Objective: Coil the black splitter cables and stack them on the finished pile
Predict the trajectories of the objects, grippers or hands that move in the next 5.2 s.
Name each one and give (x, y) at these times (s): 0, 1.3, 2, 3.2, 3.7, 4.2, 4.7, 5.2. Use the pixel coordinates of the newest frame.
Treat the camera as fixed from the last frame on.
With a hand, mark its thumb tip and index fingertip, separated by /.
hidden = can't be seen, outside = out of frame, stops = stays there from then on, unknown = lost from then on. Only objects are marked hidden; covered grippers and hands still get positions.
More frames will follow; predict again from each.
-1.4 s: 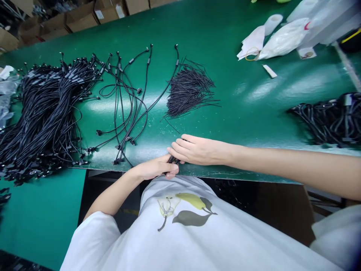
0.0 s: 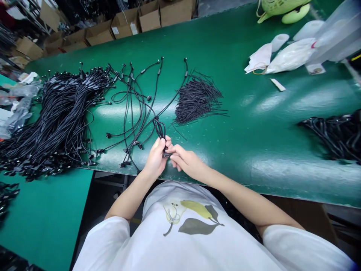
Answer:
black splitter cable: (162, 138) (185, 150) (185, 144) (195, 143) (193, 155) (162, 141) (154, 134) (184, 144)
left hand: (166, 137)/(170, 139) (180, 150)/(189, 157) (175, 147)/(177, 149) (88, 140)/(107, 147) (192, 170)/(197, 170) (143, 149)/(154, 149) (143, 147)/(155, 139) (177, 155)/(181, 167)
right hand: (174, 152)/(171, 152) (191, 142)/(186, 139) (195, 142)/(193, 150) (217, 153)/(211, 156) (203, 166)/(209, 168) (244, 131)/(233, 127) (221, 159)/(217, 154) (193, 144)/(191, 145)

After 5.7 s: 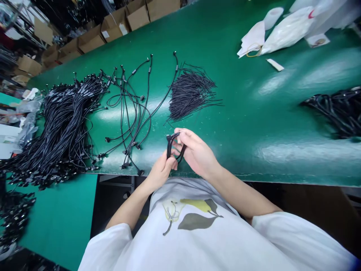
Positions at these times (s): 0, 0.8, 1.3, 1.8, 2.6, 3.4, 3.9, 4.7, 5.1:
black splitter cable: (175, 148) (177, 157) (159, 140) (157, 137) (188, 158) (187, 158) (185, 163) (183, 160) (178, 154)
left hand: (174, 156)/(178, 156) (177, 151)/(184, 161) (163, 136)/(166, 141) (162, 136)/(166, 142) (189, 161)/(197, 163) (186, 161)/(186, 157) (190, 159)/(187, 169) (182, 160)/(182, 168) (173, 155)/(174, 158)
right hand: (180, 131)/(178, 138) (171, 126)/(168, 136) (165, 151)/(164, 141) (172, 148)/(173, 147) (177, 136)/(179, 138) (189, 162)/(191, 159) (191, 159)/(193, 162) (185, 162)/(189, 162) (175, 153)/(179, 156)

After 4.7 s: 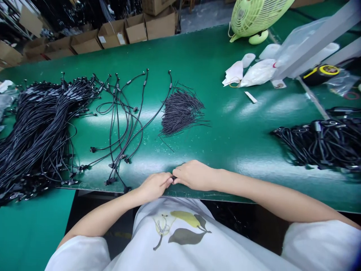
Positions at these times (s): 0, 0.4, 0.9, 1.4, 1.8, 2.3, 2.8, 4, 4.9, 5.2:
black splitter cable: (173, 178) (167, 171) (145, 161) (156, 159) (160, 182) (168, 177) (173, 162) (157, 184) (217, 152) (270, 140)
black twist tie: (167, 145) (167, 145) (166, 149) (153, 163) hidden hidden hidden hidden hidden hidden
left hand: (172, 178)/(171, 185) (163, 172)/(164, 174) (148, 161)/(153, 164) (156, 164)/(161, 157) (168, 169)/(164, 176) (174, 162)/(176, 162) (168, 164)/(175, 162) (162, 176)/(169, 171) (135, 162)/(131, 150) (129, 162)/(124, 151)
right hand: (175, 180)/(179, 179) (166, 171)/(169, 174) (170, 152)/(171, 154) (161, 166)/(161, 169) (165, 175)/(167, 172) (174, 167)/(174, 167) (171, 155)/(176, 160) (160, 185)/(169, 191) (227, 155)/(223, 149) (265, 153)/(272, 144)

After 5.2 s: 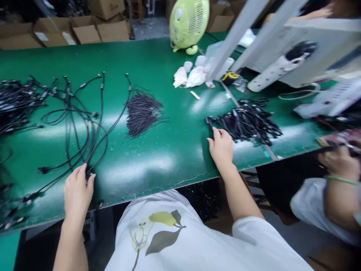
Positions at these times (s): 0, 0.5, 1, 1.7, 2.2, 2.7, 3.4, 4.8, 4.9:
black splitter cable: (107, 133) (107, 133) (98, 127) (81, 134) (125, 162) (77, 168) (122, 164) (131, 175) (134, 177)
left hand: (96, 173)/(89, 162) (72, 176)/(76, 169) (79, 191)/(77, 180) outside (109, 170)/(117, 180) (31, 186)/(48, 167) (97, 169)/(118, 175) (135, 185)/(143, 190) (136, 186)/(143, 190)
right hand: (212, 137)/(215, 129) (139, 145)/(136, 144) (99, 119)/(101, 121) (137, 98)/(146, 106) unknown

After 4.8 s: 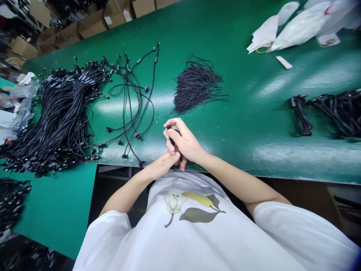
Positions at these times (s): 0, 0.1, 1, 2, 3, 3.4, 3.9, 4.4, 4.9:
black splitter cable: (175, 145) (178, 148) (181, 143) (164, 133) (185, 151) (183, 159) (182, 139) (184, 132) (182, 131)
black twist tie: hidden hidden hidden hidden hidden hidden hidden (203, 120) (179, 136)
left hand: (181, 153)/(186, 161) (182, 153)/(186, 161) (188, 139)/(187, 149) (170, 131)/(173, 134) (184, 152)/(179, 162) (188, 158)/(183, 164) (183, 140)/(183, 146) (187, 133)/(189, 129) (181, 137)/(182, 125)
right hand: (167, 129)/(166, 127) (169, 129)/(168, 129) (173, 129)/(171, 128) (180, 136)/(178, 121) (187, 154)/(176, 148) (191, 155)/(195, 158) (207, 115)/(207, 114) (209, 123)/(211, 126) (185, 142)/(183, 143)

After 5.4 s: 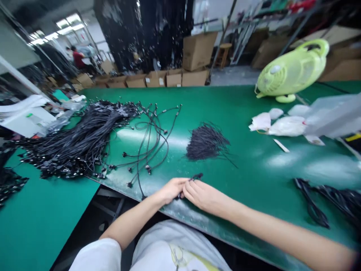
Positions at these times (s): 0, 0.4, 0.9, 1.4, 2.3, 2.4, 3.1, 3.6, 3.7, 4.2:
black splitter cable: (189, 186) (185, 187) (187, 165) (179, 185) (194, 186) (193, 187) (197, 181) (205, 180) (203, 181) (202, 177)
left hand: (192, 183)/(194, 185) (186, 187)/(186, 189) (183, 169)/(189, 165) (186, 176)/(195, 178) (194, 187)/(197, 186) (195, 191)/(198, 185) (196, 182)/(196, 170) (197, 180)/(198, 162) (196, 176)/(197, 161) (196, 176)/(196, 167)
right hand: (190, 193)/(185, 187) (189, 192)/(184, 187) (185, 168)/(184, 171) (184, 186)/(183, 188) (196, 187)/(194, 180) (195, 186)/(198, 186) (199, 185)/(195, 183) (208, 178)/(199, 186) (205, 179)/(197, 186) (198, 182)/(195, 176)

